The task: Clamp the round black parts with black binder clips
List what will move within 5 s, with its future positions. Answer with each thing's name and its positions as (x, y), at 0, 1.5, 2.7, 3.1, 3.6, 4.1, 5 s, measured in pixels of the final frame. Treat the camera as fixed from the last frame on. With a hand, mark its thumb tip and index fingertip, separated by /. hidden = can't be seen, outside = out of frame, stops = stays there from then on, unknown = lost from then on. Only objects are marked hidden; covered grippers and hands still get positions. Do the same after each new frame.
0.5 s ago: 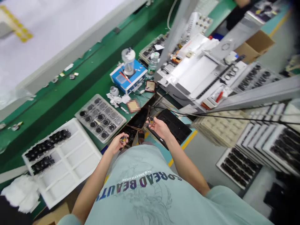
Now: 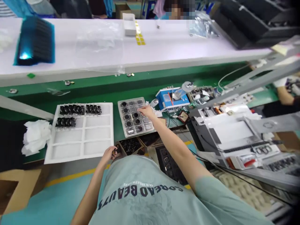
round black part: (115, 152) (132, 107) (132, 103) stops
bunch of round black parts with binder clips: (70, 122) (70, 122) (67, 127) (102, 130) (130, 125) (135, 122) (123, 134)
black binder clip: hidden hidden hidden hidden (138, 125) (148, 139) hidden
left hand: (117, 147)/(117, 149) (117, 139)/(117, 136) (73, 128)/(72, 129) (96, 130)/(99, 130) (133, 128)/(130, 125) (142, 125)/(137, 122) (133, 136)/(127, 132)
right hand: (138, 110)/(140, 112) (133, 108)/(133, 109) (137, 139)/(139, 137) (113, 131)/(111, 135) (136, 128)/(133, 131) (144, 142)/(143, 138) (139, 139)/(140, 136)

